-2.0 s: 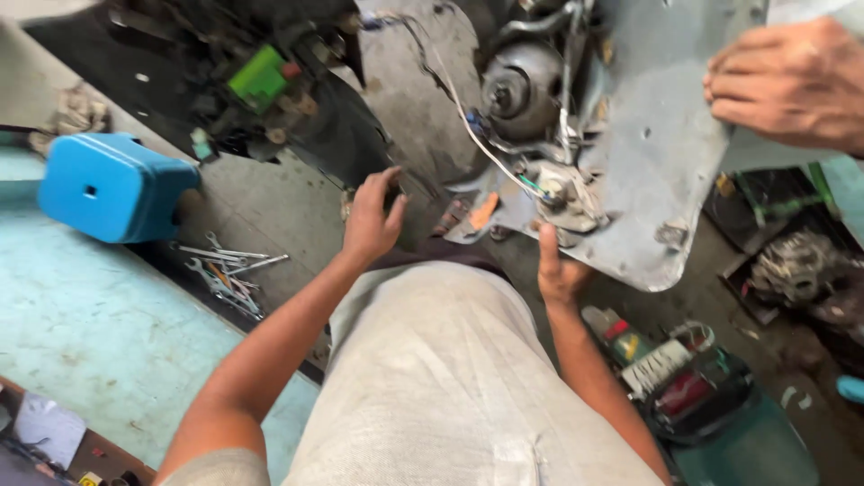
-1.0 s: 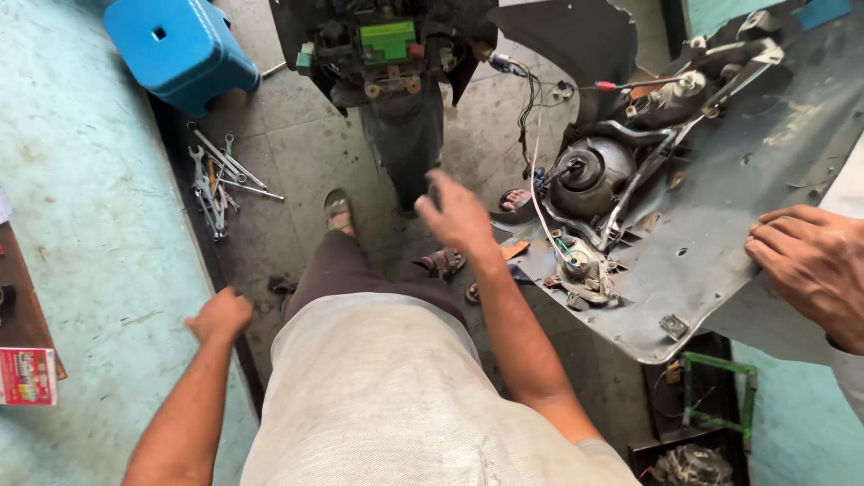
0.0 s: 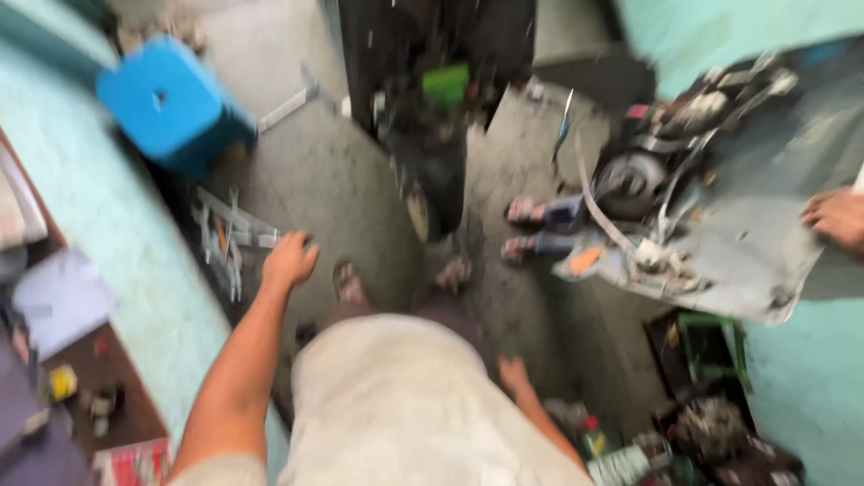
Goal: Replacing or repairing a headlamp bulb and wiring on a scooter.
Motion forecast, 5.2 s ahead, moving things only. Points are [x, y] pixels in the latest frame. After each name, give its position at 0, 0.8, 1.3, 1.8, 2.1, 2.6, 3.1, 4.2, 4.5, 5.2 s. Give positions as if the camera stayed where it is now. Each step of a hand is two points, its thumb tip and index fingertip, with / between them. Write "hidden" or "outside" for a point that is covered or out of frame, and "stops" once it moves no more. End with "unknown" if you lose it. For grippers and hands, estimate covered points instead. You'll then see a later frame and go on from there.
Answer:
roll of black electrical tape: [104, 402] [104, 402] [169, 394] [428, 307] [550, 300] [626, 305] [639, 273] [635, 273] [646, 285] [663, 273]
left hand: [319, 254]/[310, 244] [218, 360]/[204, 359] [187, 404]/[146, 397] [436, 330]/[419, 297] [542, 317]/[557, 278] [626, 328]/[659, 303] [660, 268]/[675, 246] [634, 300]/[630, 283] [641, 300]/[664, 298] [691, 285]/[724, 285]
right hand: [500, 353]/[514, 354] [479, 266]/[477, 260] [474, 283]/[474, 274] [465, 324]/[464, 298] [570, 312]/[583, 303] [661, 315]/[663, 313] [676, 288]/[683, 289] [693, 345]/[707, 339] [704, 352]/[716, 356] [712, 370]/[734, 377]

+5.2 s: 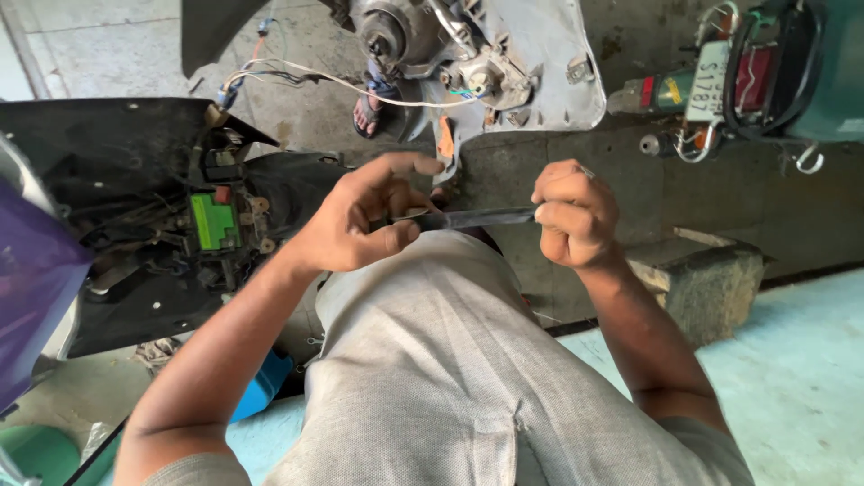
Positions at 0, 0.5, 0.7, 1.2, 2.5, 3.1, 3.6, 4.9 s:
roll of black electrical tape: [410, 219] [409, 151] [373, 138] [371, 141] [361, 239] [350, 414] outside hidden
left hand: [417, 231]/[438, 175] [401, 182]/[461, 119] [385, 150]/[428, 115] [394, 157]/[439, 147] [370, 231]/[365, 213] [310, 310]/[303, 301] [334, 471]/outside [440, 162]/[434, 149]
right hand: [538, 204]/[539, 215] [473, 209]/[467, 213] [448, 233]/[437, 215] [425, 167]/[427, 111] [382, 230]/[390, 223] [215, 293]/[228, 290] [362, 219]/[355, 215] [441, 185]/[439, 153]

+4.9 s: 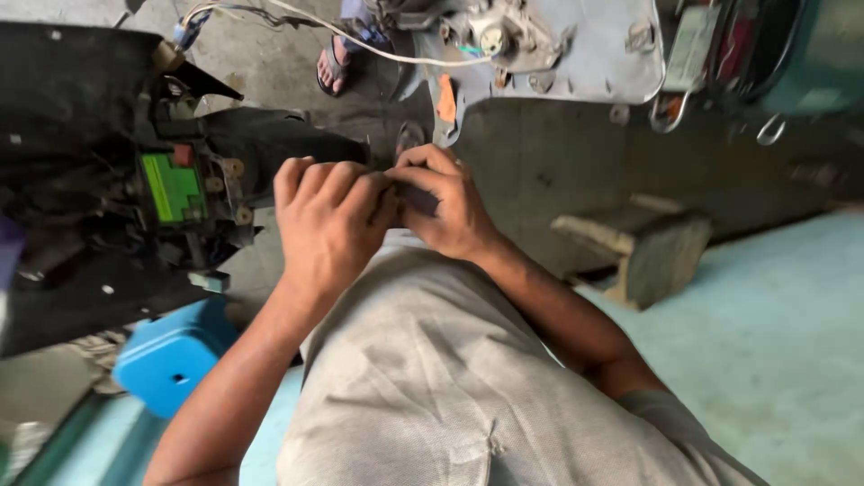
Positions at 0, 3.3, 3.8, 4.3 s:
left hand: [391, 193]/[382, 182] [447, 40]/[430, 7] [462, 54]/[464, 31] [436, 59]/[435, 59]
right hand: [395, 210]/[389, 178] [465, 74]/[470, 74] [457, 73]/[466, 63] [433, 97]/[447, 60]

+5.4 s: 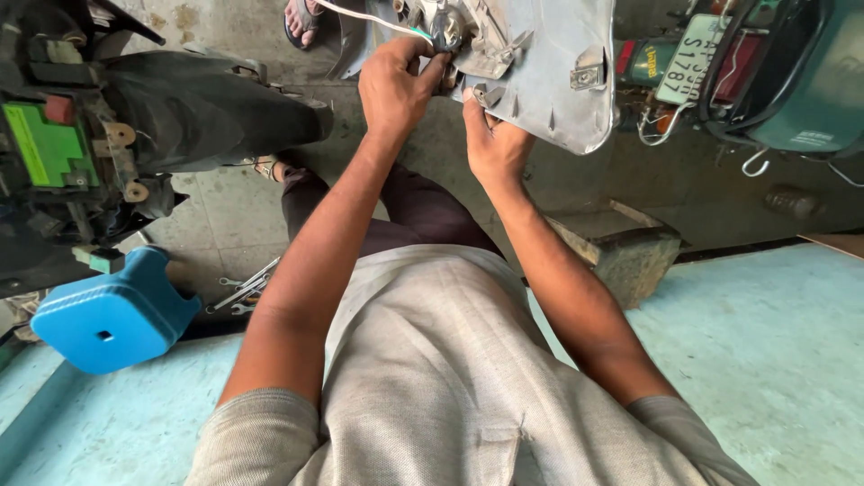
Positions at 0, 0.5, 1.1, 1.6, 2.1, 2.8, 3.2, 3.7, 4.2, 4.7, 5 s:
grey scooter front panel with headlamp: [513, 57] [524, 53] [513, 49] [511, 47] [510, 40] [514, 56] [508, 55] [504, 54] [487, 46] [283, 51] [283, 51]
left hand: [444, 58]/[427, 57] [439, 52]/[411, 35] [430, 56]/[437, 18] [433, 64]/[437, 10] [438, 67]/[427, 23] [439, 68]/[436, 13] [436, 65]/[439, 13] [433, 69]/[431, 17] [423, 91]/[425, 38] [291, 440]/[273, 443] outside
right hand: [470, 98]/[486, 81] [470, 99]/[476, 99] [469, 102]/[477, 99] [471, 101]/[483, 93] [472, 99]/[496, 76] [468, 97]/[500, 66] [466, 99]/[503, 62] [466, 102]/[494, 72] [467, 114]/[497, 82] [377, 267]/[368, 247] [283, 309]/[276, 298]

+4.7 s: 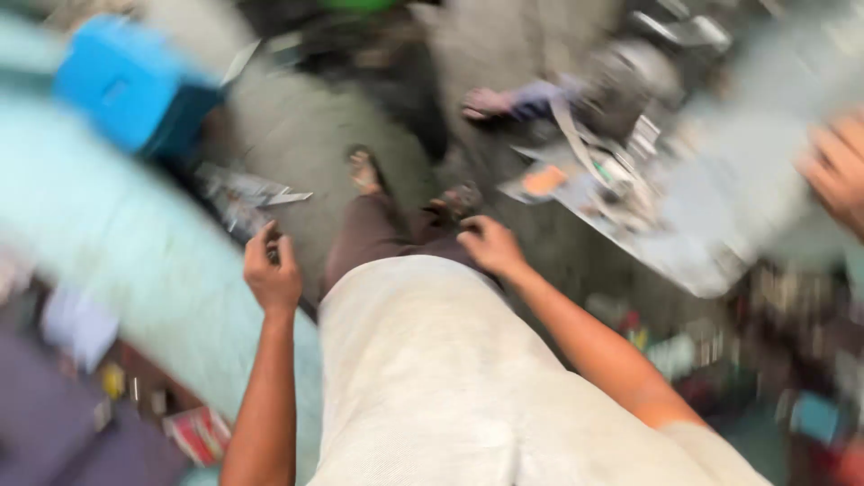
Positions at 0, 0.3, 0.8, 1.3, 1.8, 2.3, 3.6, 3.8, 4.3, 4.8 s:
roll of black electrical tape: hidden [119, 371] [93, 315] [62, 300] [190, 239] [300, 208] [319, 206] [302, 191] [301, 184] [376, 228]
left hand: [292, 231]/[281, 216] [143, 323]/[116, 326] [122, 310]/[79, 310] [93, 302]/[35, 296] [223, 263]/[131, 214] [315, 236]/[255, 155] [338, 222]/[336, 180] [325, 205]/[320, 163] [316, 205]/[315, 164] [391, 248]/[359, 206]
right hand: [466, 240]/[469, 227] [401, 181]/[399, 172] [292, 240]/[291, 223] [257, 247]/[256, 228] [201, 264]/[209, 193] [329, 207]/[327, 189] [381, 229]/[378, 224] [382, 251]/[381, 247] [408, 227]/[403, 223] [427, 162]/[420, 160]

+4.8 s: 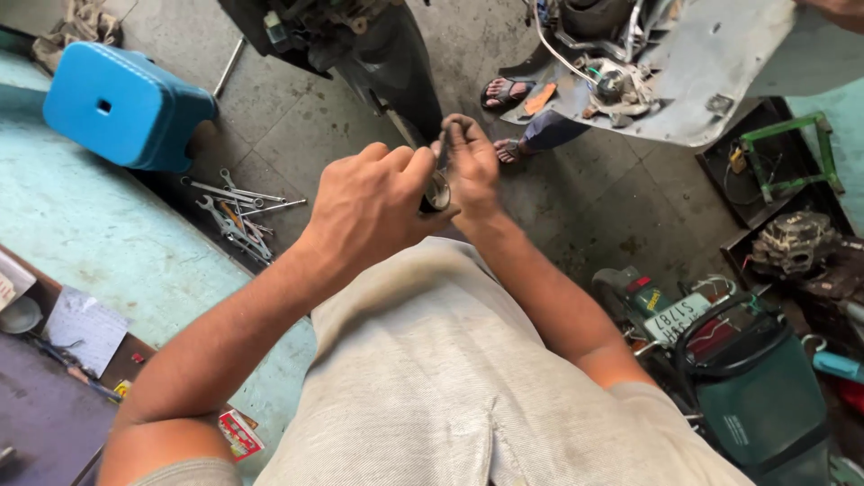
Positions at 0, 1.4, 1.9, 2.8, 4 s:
roll of black electrical tape: [435, 193] [421, 205] [365, 202] hidden hidden
left hand: [454, 210]/[415, 174] [426, 209]/[410, 162] [369, 206]/[350, 192] [212, 263]/[195, 263] [515, 144]/[527, 131]
right hand: [448, 126]/[440, 125] [428, 185]/[432, 176] [378, 198]/[377, 191] [322, 144]/[320, 138] [515, 149]/[526, 136]

